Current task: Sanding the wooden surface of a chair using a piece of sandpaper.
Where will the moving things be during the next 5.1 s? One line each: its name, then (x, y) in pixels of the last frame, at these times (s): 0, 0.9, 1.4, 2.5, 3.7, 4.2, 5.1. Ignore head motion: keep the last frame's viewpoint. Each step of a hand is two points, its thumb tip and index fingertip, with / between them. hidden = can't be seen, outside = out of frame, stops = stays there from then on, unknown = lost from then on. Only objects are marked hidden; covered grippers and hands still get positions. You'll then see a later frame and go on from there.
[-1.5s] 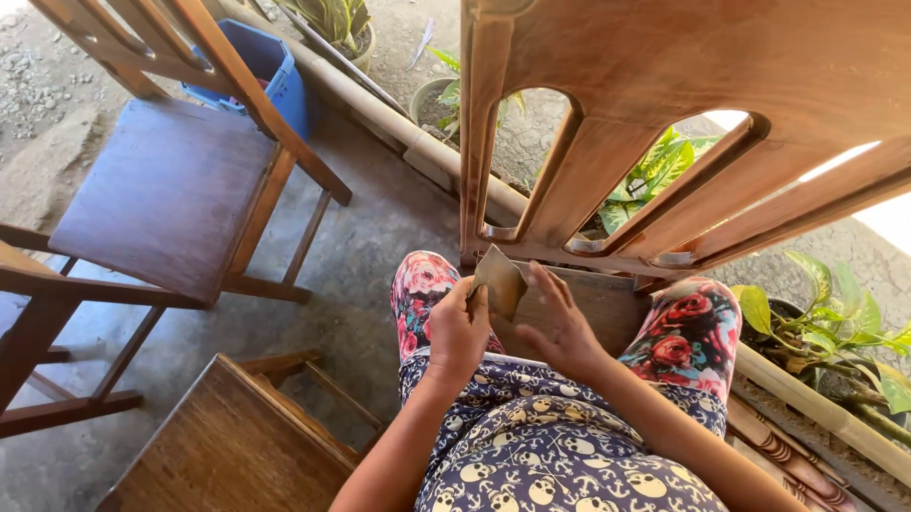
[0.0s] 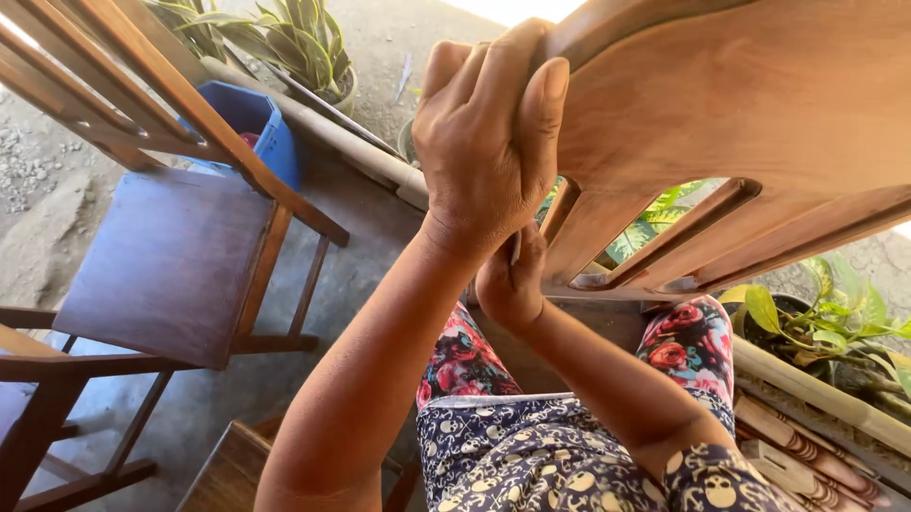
folded piece of sandpaper: (515, 247) (515, 260) (501, 285) (509, 275) (499, 276) (518, 289) (544, 307)
left hand: (562, 62)/(556, 34) (565, 72)/(556, 40) (574, 75)/(559, 39) (568, 76)/(553, 41) (571, 75)/(558, 38) (576, 78)/(568, 38) (445, 256)/(429, 216)
right hand: (488, 238)/(486, 223) (486, 252)/(503, 224) (484, 268)/(472, 257) (490, 262)/(479, 270) (485, 276)/(478, 256) (457, 268)/(477, 226) (542, 316)/(539, 312)

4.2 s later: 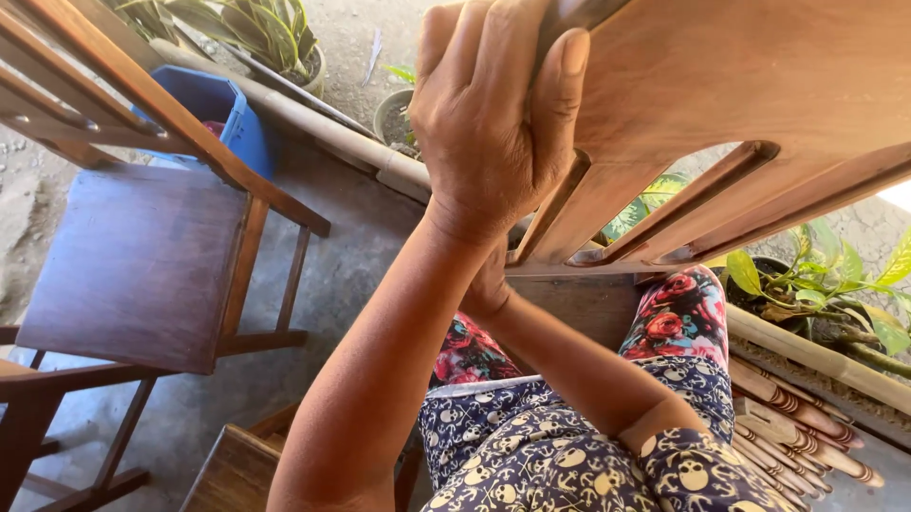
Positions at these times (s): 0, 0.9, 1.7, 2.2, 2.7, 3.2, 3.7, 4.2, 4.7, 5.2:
folded piece of sandpaper: (511, 274) (538, 291) (495, 296) (528, 280) (507, 268) (480, 256) (479, 244) (494, 245) (508, 264) (503, 252)
left hand: (572, 39)/outside (437, 243)/(418, 202) (488, 299)/(501, 306) (542, 298)/(535, 285) (504, 269)/(494, 266) (474, 266)/(473, 245) (484, 261)/(479, 234) (501, 254)/(491, 237) (519, 283)/(511, 253) (515, 273)/(510, 240)
right hand: (448, 257)/(465, 212) (536, 299)/(532, 296) (514, 300)/(516, 287) (540, 309)/(539, 287) (812, 305)/(819, 288) (880, 152)/(841, 149) (894, 134)/(864, 132) (889, 135)/(858, 141) (898, 148)/(852, 168) (855, 188)/(854, 162)

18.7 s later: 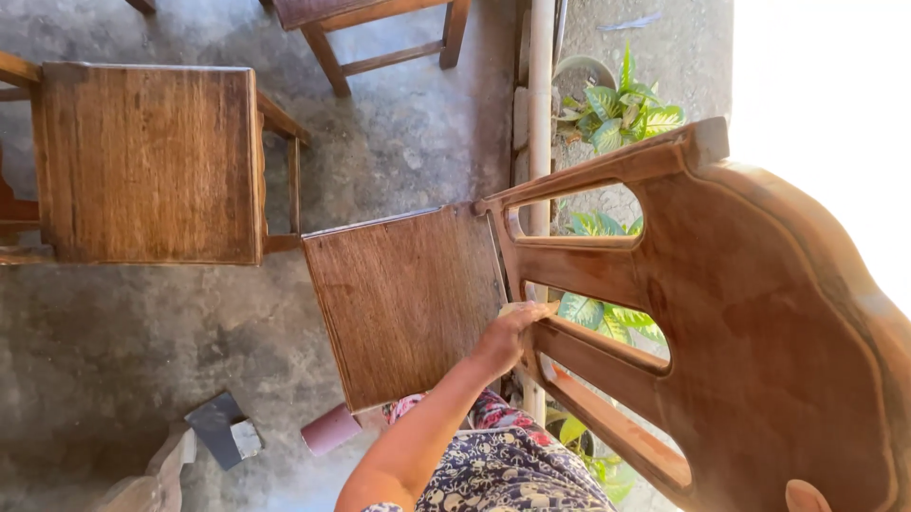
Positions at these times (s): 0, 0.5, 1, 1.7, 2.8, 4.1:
folded piece of sandpaper: (530, 309) (635, 359) (638, 370) (652, 359) (554, 322) (539, 301)
left hand: (546, 332)/(570, 322) (586, 373)/(622, 353) (610, 381)/(643, 370) (667, 377)/(678, 377) (553, 340)/(574, 333) (517, 301)/(542, 290)

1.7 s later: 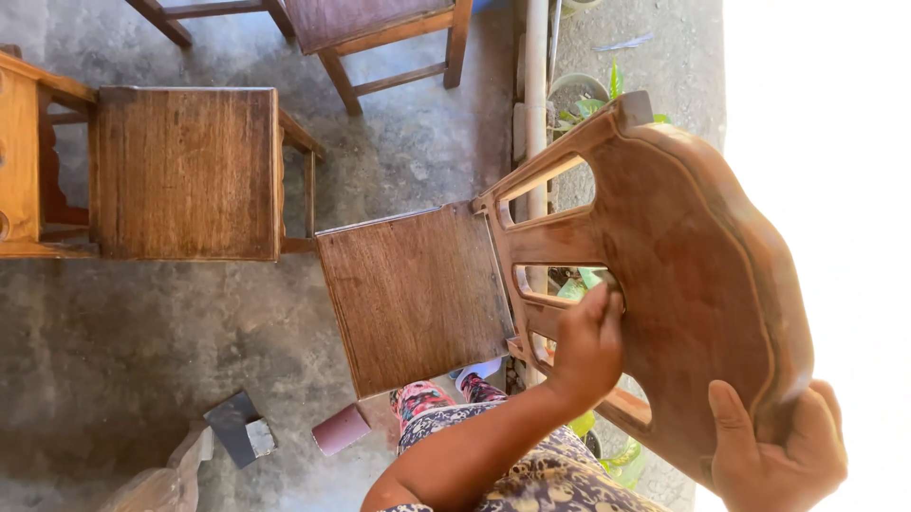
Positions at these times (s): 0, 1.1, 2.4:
folded piece of sandpaper: (605, 284) (537, 284) (529, 276)
left hand: (617, 297)/(628, 299) (537, 300)/(555, 293) (509, 277)/(532, 266)
right hand: (718, 393)/(763, 430) (724, 410)/(758, 400) (692, 426)/(725, 450)

